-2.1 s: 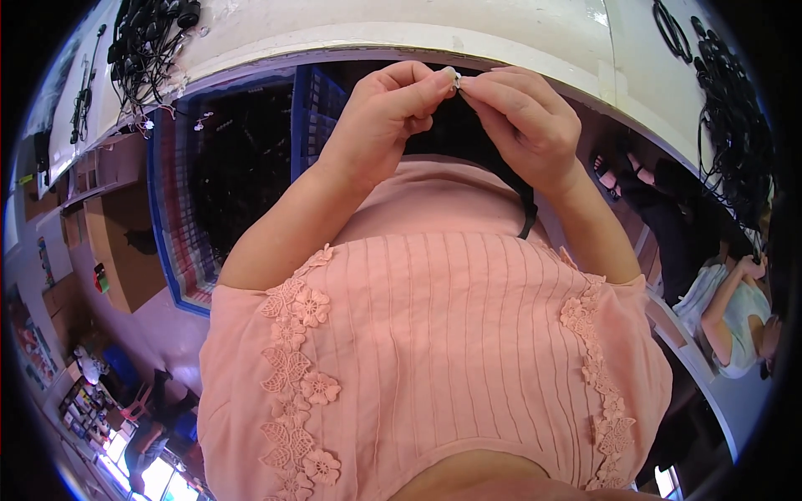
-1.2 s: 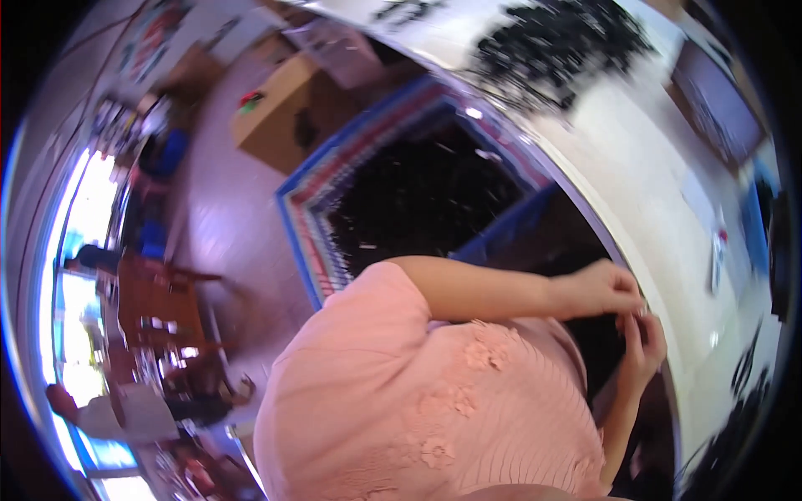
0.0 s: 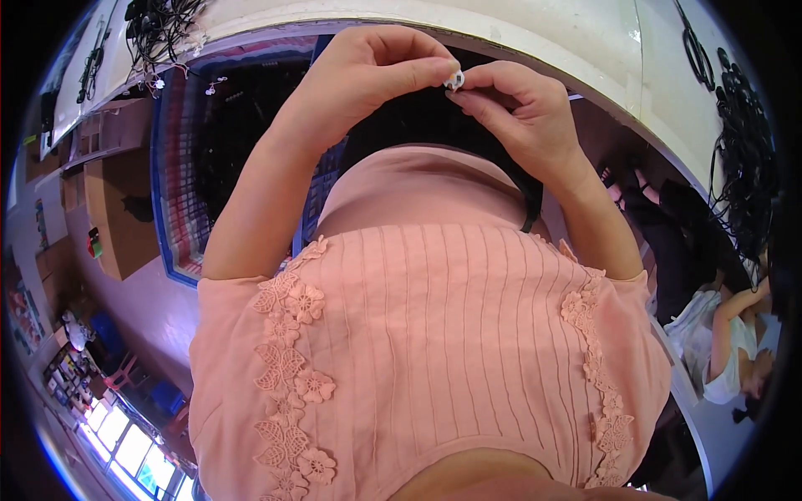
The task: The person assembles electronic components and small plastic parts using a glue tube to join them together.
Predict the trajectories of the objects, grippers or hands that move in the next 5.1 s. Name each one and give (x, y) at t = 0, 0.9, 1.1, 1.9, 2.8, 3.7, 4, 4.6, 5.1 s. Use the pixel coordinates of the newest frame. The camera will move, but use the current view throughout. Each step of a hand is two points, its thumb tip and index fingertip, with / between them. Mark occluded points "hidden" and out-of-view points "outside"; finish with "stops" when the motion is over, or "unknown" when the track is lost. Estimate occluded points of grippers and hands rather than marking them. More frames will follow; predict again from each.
black gooseneck LED lamp with cord: (455, 81) (453, 66) (452, 66) (460, 73) (458, 73) (339, 1) outside (449, 49) (438, 20)
white glue tube: outside outside outside outside outside outside outside (529, 36) (511, 71)
left hand: (444, 61)/(449, 61) (435, 56)/(444, 54) (438, 55)/(445, 55) (443, 61)/(451, 60) (479, 105)/(485, 57) outside outside (502, 68)/(494, 60) (508, 42)/(500, 23)
right hand: (463, 97)/(459, 80) (480, 95)/(464, 77) (481, 95)/(463, 78) (487, 97)/(469, 81) (553, 29)/(556, 22) outside outside (526, 32)/(520, 16) (522, 43)/(508, 55)

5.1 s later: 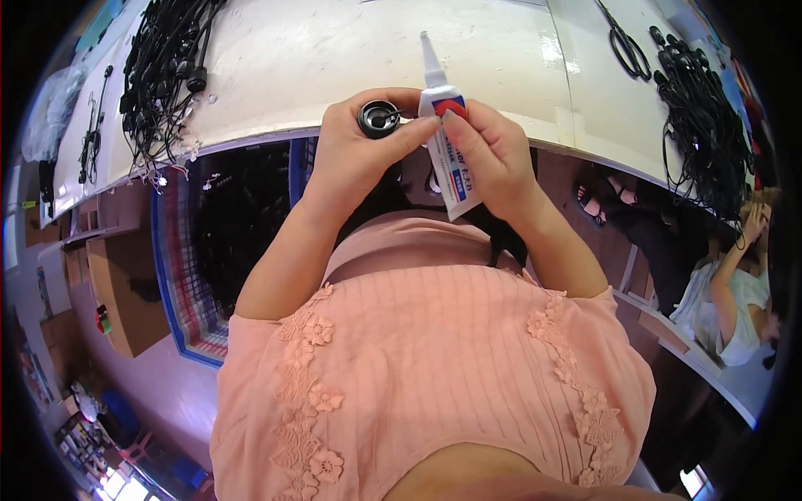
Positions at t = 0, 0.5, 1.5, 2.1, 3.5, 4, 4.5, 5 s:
black gooseneck LED lamp with cord: (378, 119) (385, 142) (399, 146) (364, 141) (389, 145) (381, 119) (341, 79) (406, 81)
white glue tube: (447, 144) (449, 167) (457, 173) (525, 169) (469, 205) (489, 68) outside outside
left hand: (435, 125)/(429, 105) (437, 150)/(435, 133) (449, 157)/(443, 146) (401, 127)/(394, 142) (409, 155)/(401, 137) (405, 143)/(403, 112) (377, 96)/(369, 41) (432, 92)/(416, 18)
right hand: (448, 120)/(442, 132) (445, 139)/(450, 142) (453, 145)/(455, 155) (520, 120)/(502, 146) (422, 162)/(428, 189) (480, 27)/(463, 49) (462, 136)/(475, 153) (405, 188)/(411, 190)

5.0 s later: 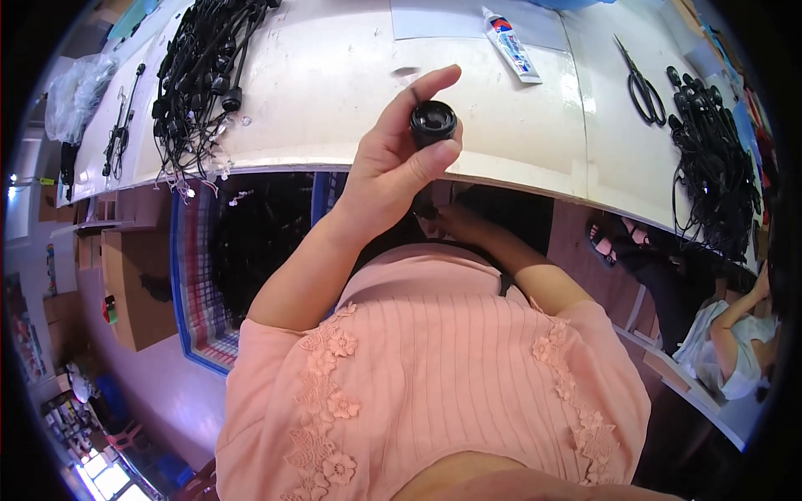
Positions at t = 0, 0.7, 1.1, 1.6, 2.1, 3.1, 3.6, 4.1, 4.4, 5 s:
black gooseneck LED lamp with cord: (432, 123) (405, 119) (382, 138) (341, 167) (344, 151) (338, 147) (363, 141) (385, 139) (396, 132) (424, 148)
clear round plastic lens: hidden hidden hidden hidden hidden hidden (437, 50) (440, 75) (436, 73) (423, 140)
left hand: (459, 151)/(448, 72) (422, 143)/(424, 89) (402, 166)/(397, 114) (363, 203)/(355, 149) (364, 179)/(363, 130) (321, 169)/(361, 122) (345, 167)/(393, 132) (373, 164)/(414, 134) (390, 156)/(423, 139) (430, 162)/(440, 152)
right hand: (423, 222)/(428, 225) (430, 239)/(431, 236) outside outside outside (429, 25)/(428, 4) (441, 59)/(442, 52) (444, 81)/(449, 68) (443, 81)/(443, 70) (444, 151)/(420, 125)

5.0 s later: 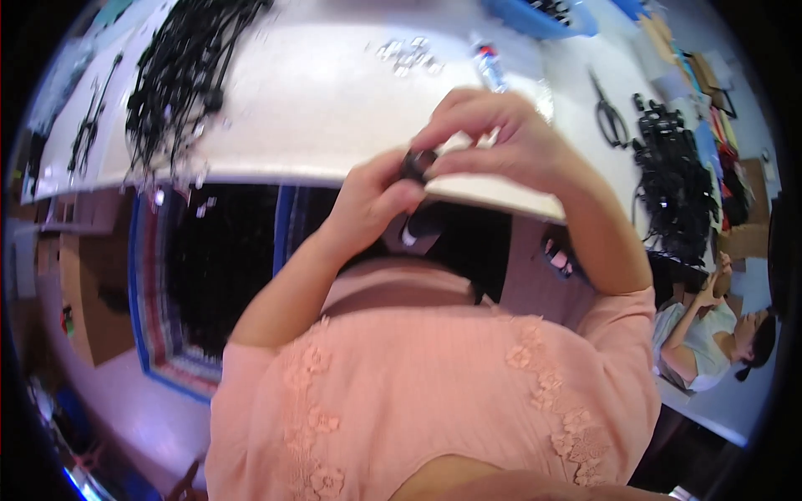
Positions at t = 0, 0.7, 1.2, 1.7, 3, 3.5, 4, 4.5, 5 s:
black gooseneck LED lamp with cord: (417, 165) (395, 166) (417, 176) (400, 174) (435, 181) (433, 178) (428, 180) (154, 160) (477, 162)
clear round plastic lens: (425, 158) (396, 163) (418, 170) (401, 168) hidden hidden hidden hidden hidden
black plastic ring cap: hidden hidden hidden (441, 127) (452, 170) (450, 168) (449, 174) hidden (434, 70)
left hand: (424, 179)/(430, 170) (398, 197)/(417, 169) (417, 196)/(433, 178) (404, 197)/(416, 175) (443, 203)/(445, 187) (430, 197)/(432, 176) (420, 191)/(422, 185) (70, 116)/(97, 73) (441, 112)/(475, 97)
right hand: (443, 170)/(423, 143) (509, 4)/outside outside/(536, 1) (442, 117)/(438, 111) (458, 202)/(454, 160) (451, 191)/(471, 164) (443, 203)/(463, 170) (423, 259)/(421, 260) (514, 249)/(486, 215)

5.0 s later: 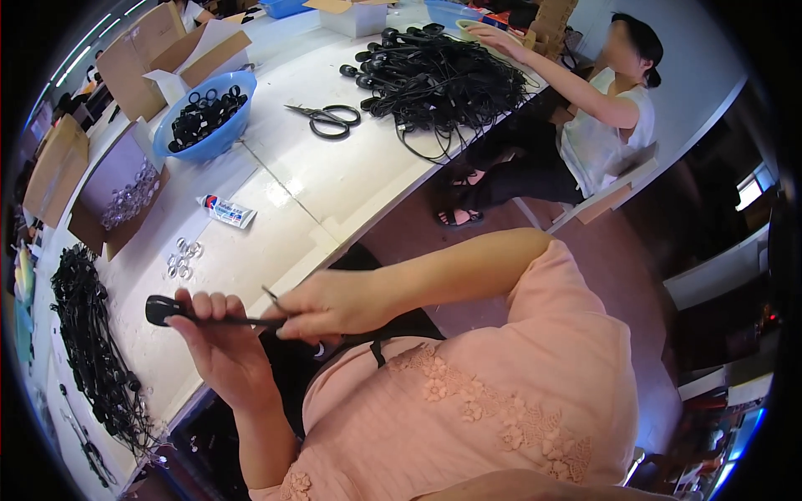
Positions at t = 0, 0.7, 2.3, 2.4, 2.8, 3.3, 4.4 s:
black gooseneck LED lamp with cord: (215, 317) (412, 9) hidden hidden hidden hidden hidden
black plastic ring cap: (153, 309) outside hidden hidden hidden hidden hidden
left hand: (174, 323)/(184, 287) (220, 308)/(212, 292) (87, 379)/(82, 386) (89, 382)/(86, 389) (70, 368)/(71, 369) (105, 350)/(103, 355) unknown
right hand: (288, 329)/(265, 323) (415, 18)/(412, 14) unknown

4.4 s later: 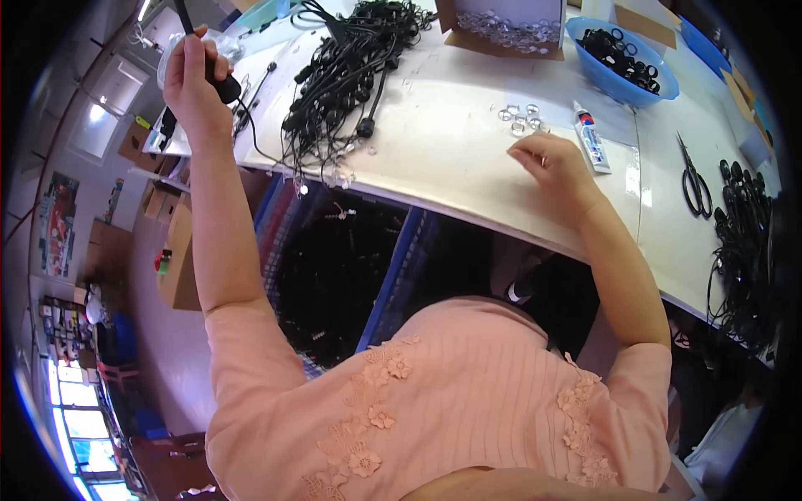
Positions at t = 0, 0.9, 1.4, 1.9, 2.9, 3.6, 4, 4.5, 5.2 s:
black gooseneck LED lamp with cord: (200, 50) (507, 207) (502, 244) (475, 221) (509, 237) (504, 246) (512, 249) (517, 252) (525, 237)
left hand: (185, 48)/(197, 38) (417, 182)/(467, 161) (414, 171)/(469, 153) (404, 172)/(432, 141) (526, 252)/(527, 226) (497, 229)/(492, 236) (506, 240)/(508, 242) (509, 248)/(511, 250) (514, 240)/(515, 243)
right hand: (517, 155)/(517, 151) (547, 263)/(538, 270) (532, 277)/(526, 295) (529, 288)/(526, 286) (527, 248)/(528, 229) (525, 261)/(530, 256) (527, 254)/(528, 257) (528, 250)/(525, 260) (538, 251)/(537, 240)

